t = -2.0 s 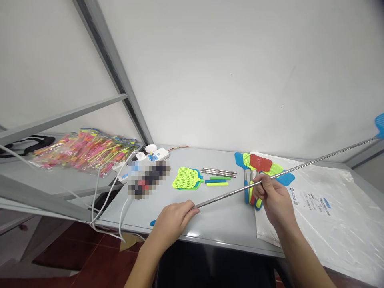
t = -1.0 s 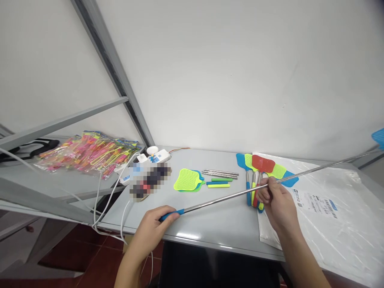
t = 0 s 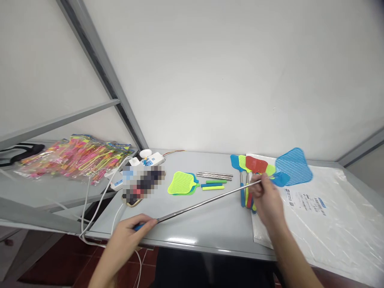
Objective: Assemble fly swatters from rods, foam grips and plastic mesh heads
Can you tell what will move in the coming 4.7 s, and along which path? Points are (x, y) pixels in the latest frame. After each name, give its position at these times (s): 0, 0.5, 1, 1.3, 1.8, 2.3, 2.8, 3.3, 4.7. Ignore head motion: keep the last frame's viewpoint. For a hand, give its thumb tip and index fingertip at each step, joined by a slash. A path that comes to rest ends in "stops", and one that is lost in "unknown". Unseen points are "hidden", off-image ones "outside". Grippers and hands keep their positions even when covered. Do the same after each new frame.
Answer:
blue telescopic fly swatter: (231, 193) (216, 199) (218, 190) (216, 195) (254, 177) (267, 175) (262, 174) (258, 171) (258, 171)
left hand: (156, 219)/(154, 226) (166, 216)/(164, 223) (173, 210)/(173, 221) (192, 208)/(193, 219) (240, 200)/(240, 206) (257, 197)/(256, 199) (253, 196)/(252, 197) (248, 198)/(247, 194) (186, 200)/(184, 199)

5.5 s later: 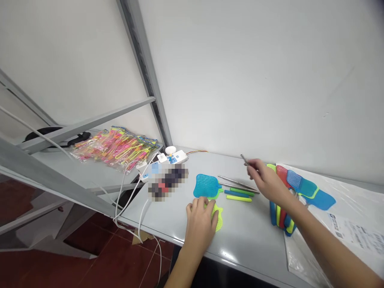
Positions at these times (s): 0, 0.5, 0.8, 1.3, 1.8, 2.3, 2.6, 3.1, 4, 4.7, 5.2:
telescopic metal rod: (251, 167) (283, 203) (291, 207) (314, 210) (305, 210) (298, 205) (277, 205) (252, 202) (241, 200) (236, 206) (190, 209)
neon yellow foam grip: (239, 198) (239, 198) (243, 198) (252, 215) (247, 219) (247, 219) (246, 218) (228, 216) (222, 210) (219, 214) (180, 224)
left hand: (215, 211)/(217, 205) (230, 200)/(231, 197) (238, 200)/(239, 198) (270, 220)/(264, 219) (266, 221)/(263, 218) (262, 221)/(264, 215) (261, 219)/(263, 214) (244, 207)/(237, 216) (200, 183)/(221, 187) (196, 186)/(212, 200) (189, 218)/(191, 226)
right hand: (248, 169)/(246, 169) (322, 188)/(296, 206) (329, 192)/(308, 213) (372, 202)/(340, 223) (350, 194)/(328, 220) (349, 186)/(329, 215) (318, 186)/(300, 213) (270, 184)/(270, 191) (273, 176)/(263, 195) (260, 177)/(251, 198) (198, 193)/(190, 195)

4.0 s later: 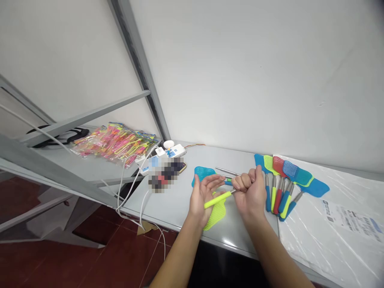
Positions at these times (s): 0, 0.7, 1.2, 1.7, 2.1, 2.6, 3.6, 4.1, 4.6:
neon yellow mesh head: (214, 212) (214, 212) (214, 212) (208, 213) (252, 191) (298, 164) (277, 169) stops
telescopic metal rod: (235, 190) (228, 194) (183, 199) (188, 194) (216, 198) (256, 156) (244, 183) stops
neon yellow foam grip: (217, 199) (214, 202) (177, 212) (180, 206) (204, 208) (239, 165) (225, 192) (225, 195) (225, 196)
left hand: (196, 174)/(216, 177) (191, 177)/(207, 190) (185, 206)/(187, 213) (190, 199)/(193, 206) (218, 202)/(220, 202) (260, 157)/(257, 164) (246, 185)/(251, 188) (250, 186)/(252, 191) (252, 187)/(253, 193)
right hand: (265, 165)/(256, 184) (252, 166)/(243, 185) (193, 183)/(186, 185) (202, 227)/(208, 201) (265, 193)/(258, 184) (317, 161)/(306, 160) (289, 166)/(284, 165) (285, 169)/(283, 169) (284, 167)/(282, 166)

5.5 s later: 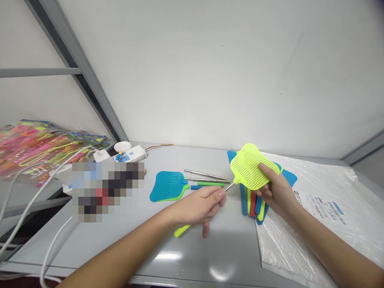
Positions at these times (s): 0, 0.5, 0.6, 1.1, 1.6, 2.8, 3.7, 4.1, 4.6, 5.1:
neon yellow mesh head: (251, 167) (272, 166) (284, 154) (335, 138) (358, 132) outside outside outside outside (321, 147)
telescopic metal rod: (216, 199) (226, 197) (235, 186) (252, 179) (267, 175) (270, 168) (282, 158) (277, 169) (268, 164) (249, 181)
neon yellow foam grip: (188, 224) (190, 222) (189, 215) (186, 214) (188, 213) hidden (189, 176) (201, 185) (188, 185) (203, 206)
left hand: (230, 192)/(224, 207) (232, 194)/(226, 211) (229, 192)/(222, 208) (227, 194)/(216, 209) (227, 194)/(215, 208) (207, 189)/(197, 203) (201, 175)/(197, 186) (220, 182)/(214, 194) (203, 179)/(197, 192) (220, 196)/(220, 212)
right hand: (257, 167)/(260, 181) (252, 176)/(244, 180) (260, 166)/(254, 170) (281, 159)/(272, 165) (267, 168)/(257, 176) (273, 161)/(263, 169) (299, 148)/(291, 156) (263, 165)/(252, 171) (316, 144)/(305, 150) (264, 167)/(252, 175)

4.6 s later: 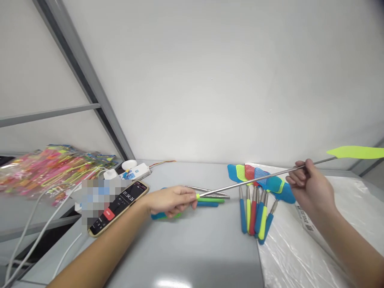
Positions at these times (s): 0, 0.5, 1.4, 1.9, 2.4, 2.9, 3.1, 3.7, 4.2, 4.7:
neon yellow mesh head: (360, 152) (305, 163) (260, 182) (261, 181) (257, 164) (248, 174) (237, 163) (252, 170) (248, 170) (251, 173)
telescopic metal rod: (261, 178) (243, 196) (223, 206) (223, 209) (230, 202) (234, 206) (236, 192) (252, 193) stops
neon yellow foam grip: (186, 201) (199, 222) (205, 223) (205, 222) (215, 223) (222, 235) (237, 217) (252, 205) (250, 207) (247, 216)
left hand: (200, 195)/(195, 208) (214, 212)/(216, 228) (213, 209)/(216, 229) (213, 213)/(216, 232) (219, 221)/(224, 233) (222, 232)/(227, 248) (227, 247)/(231, 258) (226, 250)/(229, 262) (226, 245)/(227, 259) (225, 245)/(226, 257)
right hand: (307, 158)/(298, 164) (257, 182)/(247, 190) (261, 180)/(259, 185) (258, 184)/(257, 192) (256, 181)/(265, 194) (231, 230)/(222, 222) (238, 213)/(232, 208) (257, 197)/(251, 200) (251, 204)/(247, 203) (253, 209)/(250, 213)

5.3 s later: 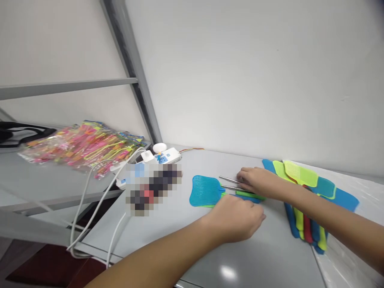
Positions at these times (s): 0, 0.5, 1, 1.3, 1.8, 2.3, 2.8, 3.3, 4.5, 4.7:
telescopic metal rod: (240, 182) (256, 168) (269, 200) (287, 195) (351, 185) (303, 180) (279, 183) (313, 206) (193, 220) (195, 218)
blue foam grip: (247, 198) (247, 198) (242, 197) (250, 202) (259, 205) (254, 210) (256, 212) (274, 225) (192, 275) (194, 269)
left hand: (262, 218)/(251, 219) (219, 178)/(216, 175) (235, 199)/(233, 196) (255, 202)/(255, 199) (267, 207)/(264, 207) (265, 212)/(263, 209) (267, 211)/(266, 221) (291, 223)/(286, 240) (191, 225)/(200, 230) (193, 223)/(201, 228)
right hand: (241, 183)/(242, 184) (257, 174)/(252, 170) (268, 202)/(267, 201) (280, 197)/(279, 194) (351, 164)/(363, 195) (293, 164)/(308, 193) (269, 176)/(263, 182) (340, 142)/(344, 183) (199, 215)/(196, 174) (198, 209)/(195, 174)

